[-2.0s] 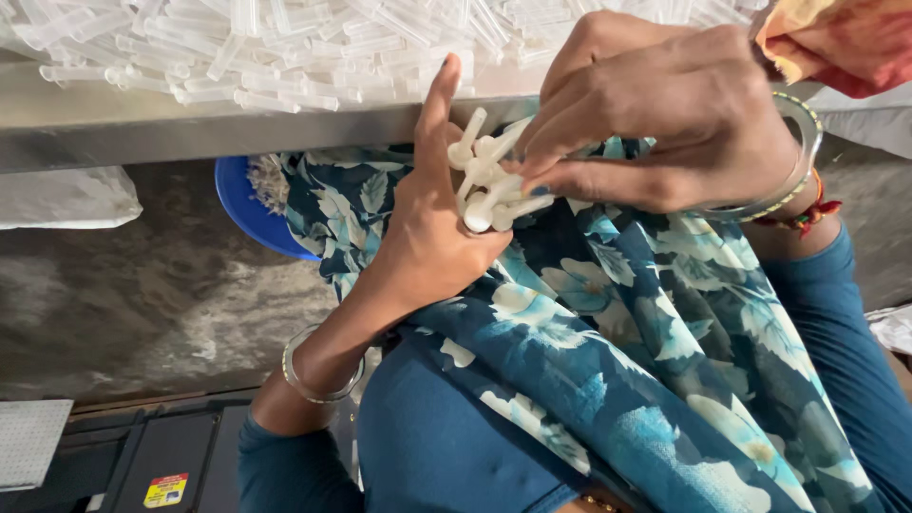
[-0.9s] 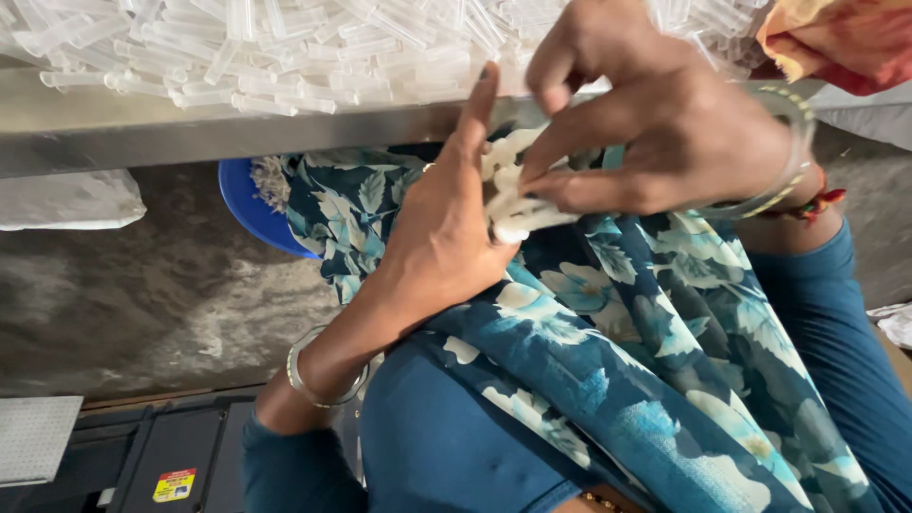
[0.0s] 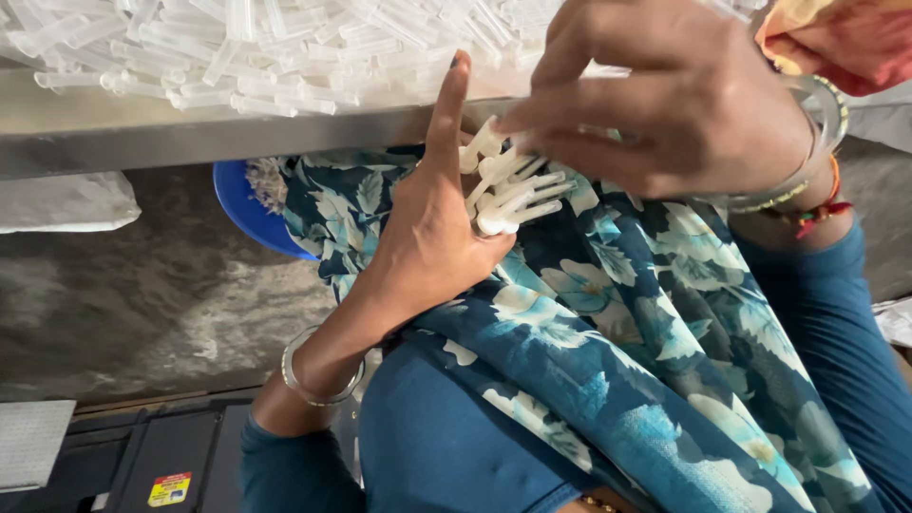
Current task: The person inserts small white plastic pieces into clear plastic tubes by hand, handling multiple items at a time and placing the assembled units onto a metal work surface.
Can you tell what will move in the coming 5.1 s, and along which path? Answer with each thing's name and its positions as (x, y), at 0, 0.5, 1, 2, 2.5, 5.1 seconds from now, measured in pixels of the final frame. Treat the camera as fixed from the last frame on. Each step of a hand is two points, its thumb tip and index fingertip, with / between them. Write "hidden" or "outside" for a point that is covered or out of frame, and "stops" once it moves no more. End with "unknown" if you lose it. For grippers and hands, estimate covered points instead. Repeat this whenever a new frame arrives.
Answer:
bunch of white plastic nozzle pieces: (506, 182) (498, 199) (506, 183) (513, 194) (520, 200) hidden
left hand: (516, 216)/(441, 76) (514, 226)/(453, 74) (504, 219)/(497, 117) (514, 214)/(507, 115) (499, 217)/(477, 122) outside
right hand: (543, 150)/(514, 126) (521, 212)/(494, 172) (611, 103)/(570, 69) (566, 218)/(541, 187) (561, 212)/(561, 129) unknown

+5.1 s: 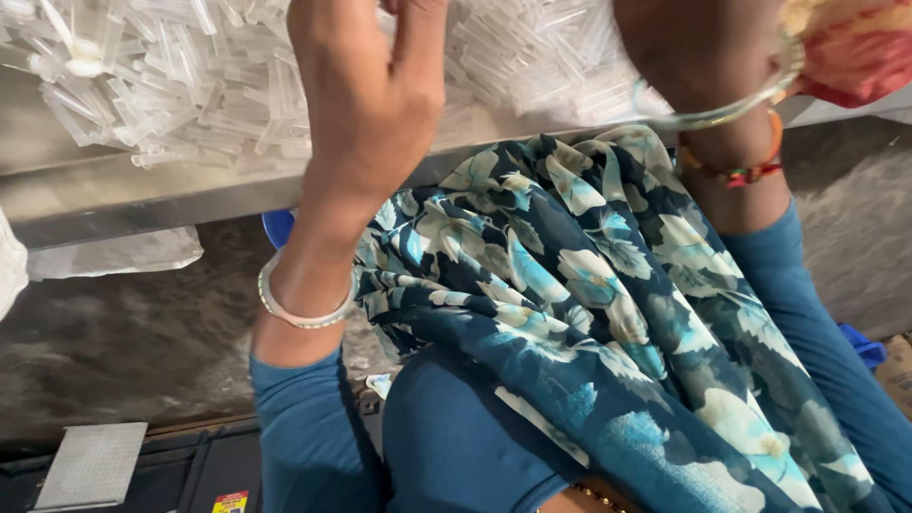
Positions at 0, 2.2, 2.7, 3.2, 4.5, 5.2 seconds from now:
bunch of white plastic nozzle pieces: hidden hidden hidden hidden (450, 211) (476, 228)
left hand: outside/(415, 8) outside unknown

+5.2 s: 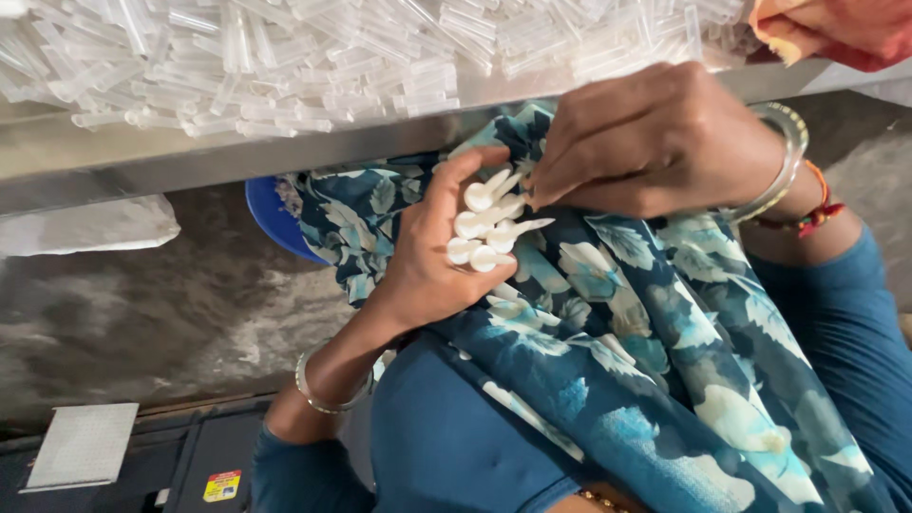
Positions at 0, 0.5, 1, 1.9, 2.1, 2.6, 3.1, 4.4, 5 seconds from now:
bunch of white plastic nozzle pieces: (487, 222) (455, 196) (471, 203) (475, 208) (480, 214) (501, 236) (481, 209) stops
clear plastic tube: hidden hidden hidden hidden (522, 149) (523, 195) (495, 163) hidden hidden
left hand: (513, 255)/(494, 153) (493, 227)/(469, 136) (501, 233)/(471, 133) (502, 238)/(468, 129) (506, 243)/(471, 127) (511, 257)/(491, 134) (505, 241)/(469, 121) (506, 235)/(492, 140) (513, 238)/(482, 123)

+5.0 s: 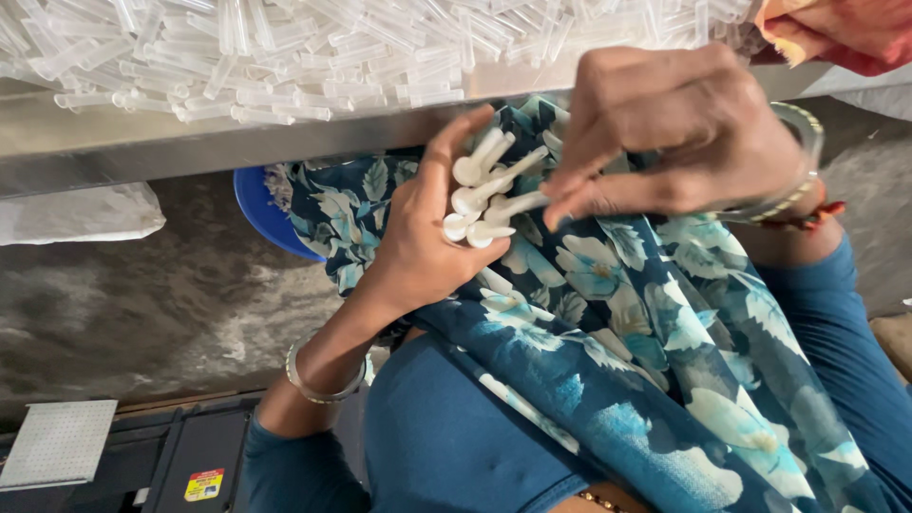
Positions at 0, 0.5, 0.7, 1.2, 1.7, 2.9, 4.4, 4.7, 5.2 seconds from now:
bunch of white plastic nozzle pieces: (483, 195) (468, 187) (464, 188) (471, 190) (484, 204) (475, 187) (485, 185) (481, 182) (475, 178)
left hand: (513, 233)/(483, 116) (512, 225)/(445, 106) (497, 220)/(439, 97) (502, 221)/(444, 102) (515, 229)/(455, 107) (497, 223)/(436, 96) (506, 220)/(441, 94) (510, 219)/(435, 97) (510, 211)/(432, 92)
right hand: (565, 214)/(558, 179) (545, 228)/(547, 194) (489, 68)/(484, 7) (547, 155)/(532, 127) (521, 213)/(501, 188) (547, 78)/(533, 53) (605, 128)/(589, 97) (582, 209)/(567, 193) (574, 160)/(547, 153)

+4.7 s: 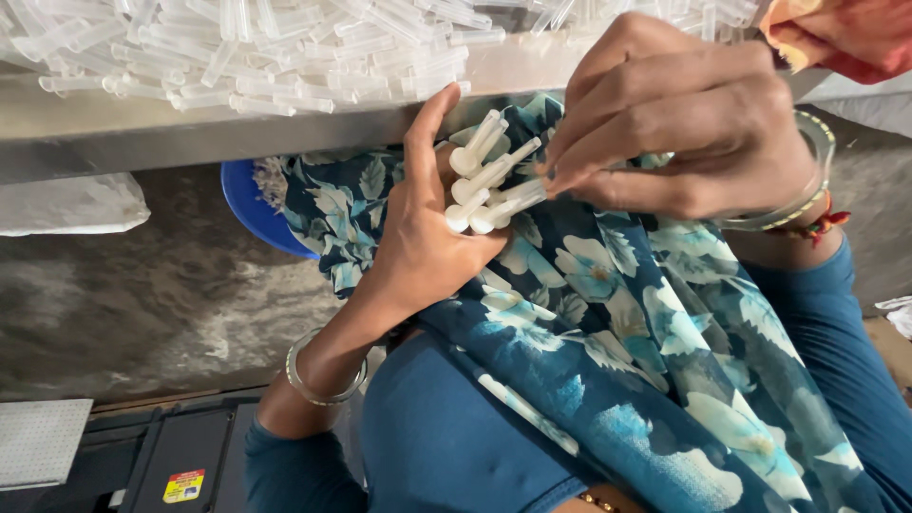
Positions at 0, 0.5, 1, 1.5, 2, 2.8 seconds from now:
bunch of white plastic nozzle pieces: (486, 180) (480, 175) (481, 186) (487, 205) (499, 209) (514, 205)
left hand: (512, 218)/(443, 90) (513, 210)/(441, 86) (504, 223)/(450, 99) (516, 228)/(457, 105) (527, 227)/(468, 106) (504, 226)/(491, 121)
right hand: (592, 209)/(579, 192) (584, 159)/(558, 151) (597, 32)/(589, 23) (545, 216)/(533, 187) (565, 236)/(556, 178) (563, 227)/(578, 169)

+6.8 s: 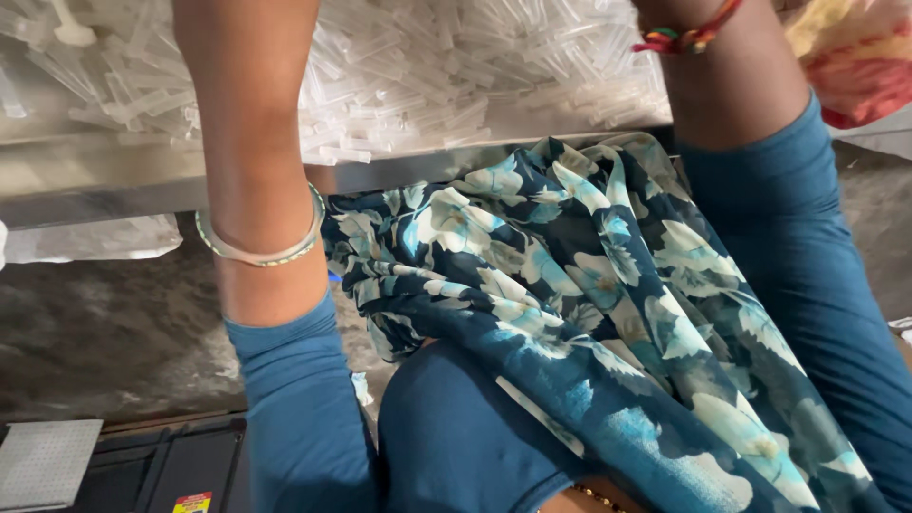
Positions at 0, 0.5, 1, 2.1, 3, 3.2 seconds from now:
bunch of white plastic nozzle pieces: hidden hidden hidden outside (632, 126) (645, 124)

